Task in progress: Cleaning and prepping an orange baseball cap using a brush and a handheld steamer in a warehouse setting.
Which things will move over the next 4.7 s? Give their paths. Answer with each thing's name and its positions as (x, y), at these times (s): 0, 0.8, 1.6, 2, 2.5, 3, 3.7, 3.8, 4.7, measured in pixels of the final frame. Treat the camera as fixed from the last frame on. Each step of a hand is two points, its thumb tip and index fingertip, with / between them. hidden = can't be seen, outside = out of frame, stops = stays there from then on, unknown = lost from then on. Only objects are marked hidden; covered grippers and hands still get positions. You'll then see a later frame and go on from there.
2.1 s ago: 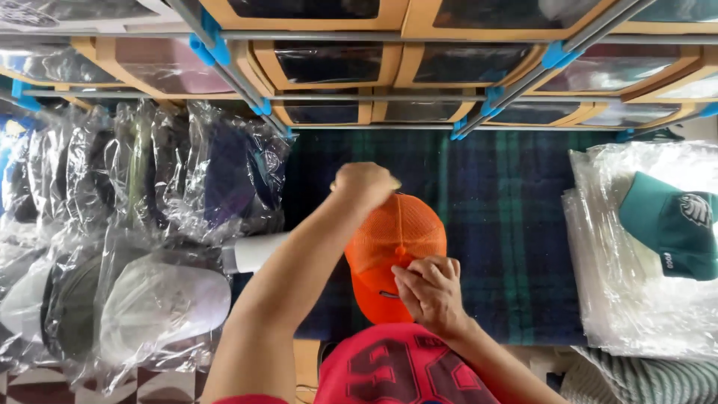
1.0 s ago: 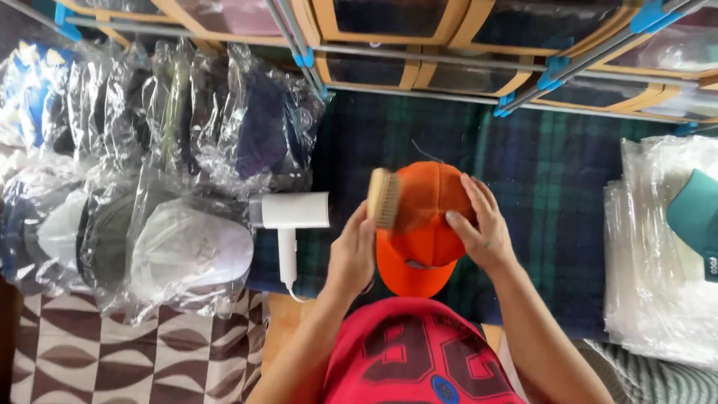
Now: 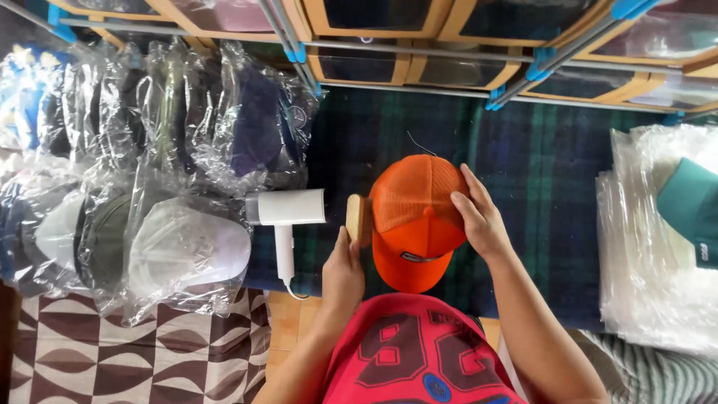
wooden bristle brush: (357, 229) (396, 176) (406, 146) (421, 143) (429, 145) (446, 178) (360, 211) (363, 217) (356, 216)
left hand: (356, 243)/(342, 228) (381, 194)/(380, 164) (391, 150)/(389, 141) (408, 133)/(407, 140) (419, 139)/(418, 145) (429, 187)/(429, 168) (355, 229)/(344, 208) (357, 231)/(353, 215) (351, 232)/(346, 215)
right hand: (453, 193)/(461, 166) (457, 195)/(465, 168) (460, 187)/(461, 168) (460, 186)/(460, 169) (464, 180)/(464, 171) (461, 181)/(456, 179) (458, 189)/(458, 167) (455, 190)/(456, 167) (466, 187)/(464, 167)

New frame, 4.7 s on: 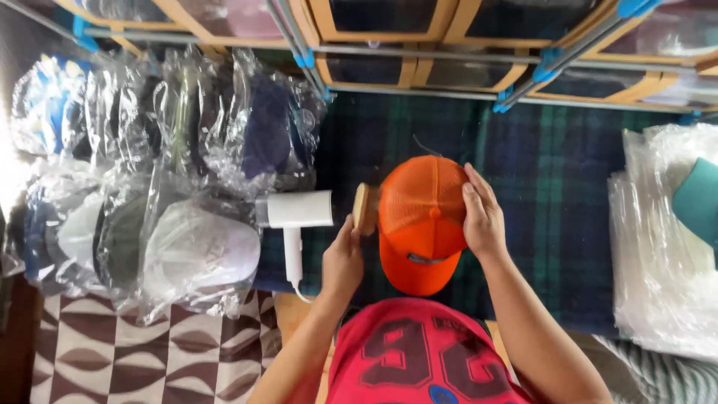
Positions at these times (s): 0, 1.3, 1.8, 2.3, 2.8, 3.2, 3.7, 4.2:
wooden bristle brush: (361, 218) (372, 188) (364, 218) (370, 188) (364, 230) (416, 165) (384, 185) (433, 200)
left hand: (356, 233)/(351, 216) (360, 194)/(363, 189) (357, 233)/(358, 223) (362, 215)/(358, 191) (358, 246)/(356, 237) (400, 178)/(400, 173) (386, 197)/(377, 194) (417, 227)/(404, 197)
right hand: (469, 187)/(468, 167) (472, 185)/(469, 168) (470, 185)/(468, 167) (473, 185)/(472, 168) (471, 187)/(467, 169) (470, 189)/(467, 171) (427, 234)/(440, 201) (453, 220)/(449, 204)

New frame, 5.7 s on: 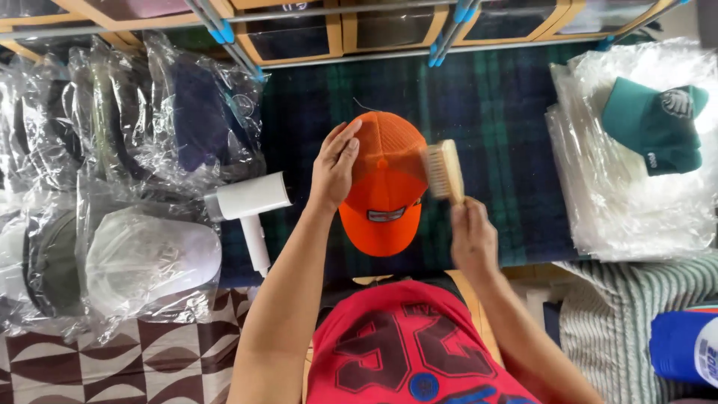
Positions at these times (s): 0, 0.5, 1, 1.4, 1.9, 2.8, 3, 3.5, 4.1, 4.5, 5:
wooden bristle brush: (450, 182) (411, 199) (437, 240) (413, 238) (457, 218) (439, 222) (440, 179) (463, 201) (412, 216) (357, 225) (307, 199)
left hand: (357, 136)/(358, 118) (357, 133)/(361, 117) (355, 133)/(360, 117) (351, 226)/(359, 225) (351, 227)/(357, 232) (350, 227)/(359, 232) (349, 226)/(358, 233) (349, 226)/(357, 232) (353, 240)/(348, 234) (367, 225)/(364, 230) (312, 210)/(299, 207)
right hand: (460, 209)/(463, 202) (424, 223)/(428, 215) (450, 255)/(455, 244) (431, 245)/(433, 235) (467, 232)/(473, 224) (450, 239)/(459, 235) (450, 202)/(455, 201) (472, 220)/(484, 216) (424, 239)/(437, 240) (399, 230)/(395, 236) (395, 139)/(388, 123)

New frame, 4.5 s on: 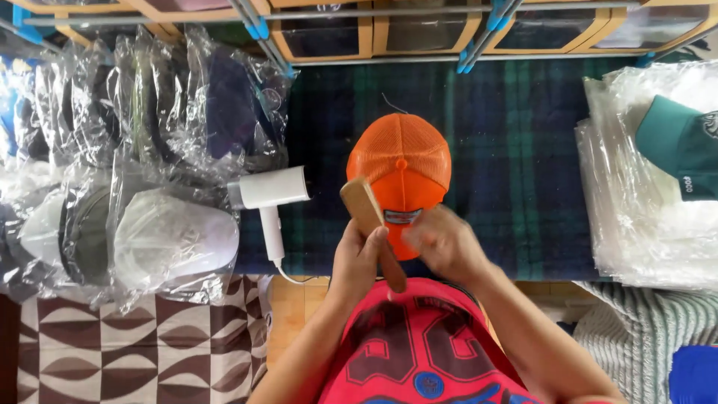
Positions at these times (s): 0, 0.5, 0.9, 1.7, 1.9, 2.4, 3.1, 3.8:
wooden bristle brush: (370, 224) (323, 195) (342, 212) (331, 199) (385, 192) (343, 215) (347, 232) (359, 233)
left hand: (380, 226)/(376, 231) (327, 207)/(314, 203) (341, 232)/(326, 227) (324, 214)/(303, 210) (376, 206)/(360, 213) (344, 229)/(346, 233) (344, 245)/(329, 244) (364, 250)/(365, 252)
right hand: (411, 232)/(406, 238) (415, 143)/(409, 126) (409, 136)/(411, 118) (412, 138)/(412, 120) (411, 139)/(412, 119) (414, 135)/(412, 117) (413, 135)/(413, 116) (375, 268)/(366, 242)

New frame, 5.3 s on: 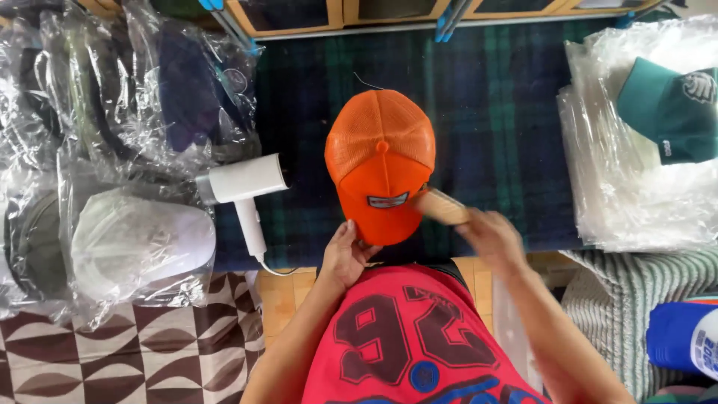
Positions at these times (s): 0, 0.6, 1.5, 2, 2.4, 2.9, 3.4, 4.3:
wooden bristle brush: (450, 212) (440, 206) (409, 157) (480, 134) (461, 114) (463, 137) stops
white handheld steamer: (241, 181) (241, 181) (241, 181) (241, 181) (241, 181) (241, 181) (241, 181) (219, 217)
left hand: (351, 220)/(359, 224) (352, 221)/(358, 225) (368, 87)/(371, 90) (363, 92)/(364, 96) (347, 94)/(349, 84) (353, 109)/(351, 98) (334, 111)/(341, 112) (234, 259)/(220, 243)
right hand: (458, 227)/(464, 211) (451, 224)/(456, 212) (421, 184)/(425, 174) (480, 161)/(485, 152) (441, 131)/(447, 113) (404, 91)/(393, 92) (400, 92)/(395, 96) (424, 135)/(429, 113)

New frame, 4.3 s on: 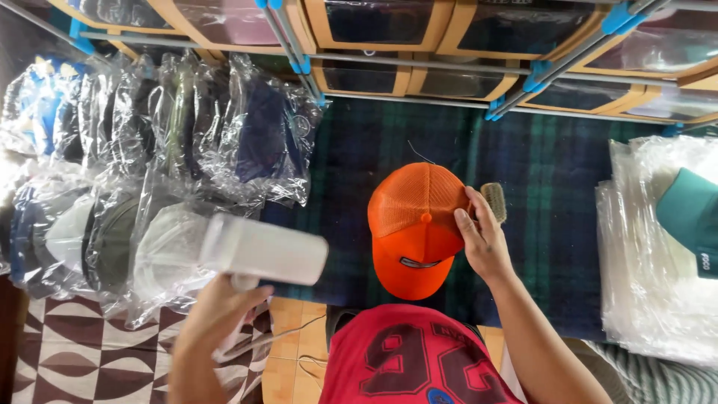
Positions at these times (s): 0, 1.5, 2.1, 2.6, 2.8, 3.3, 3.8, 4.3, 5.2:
white handheld steamer: (264, 251) (286, 239) (295, 241) (329, 241) (320, 227) (339, 246) (356, 234) (384, 159) (435, 163)
left hand: (269, 292)/(258, 273) (337, 263)/(335, 270) (340, 275)/(342, 288) (356, 267)/(349, 280) (336, 264)/(327, 238) (364, 280)/(352, 253) (383, 268)/(367, 241) (383, 205)/(359, 182) (403, 192)/(395, 166)
right hand: (460, 212)/(466, 189) (428, 222)/(445, 187) (424, 351)/(435, 355) (519, 346)/(523, 353) (534, 352)/(537, 355) (539, 350)/(544, 350) (511, 357)/(517, 353) (463, 282)/(473, 261) (408, 217)/(455, 175)

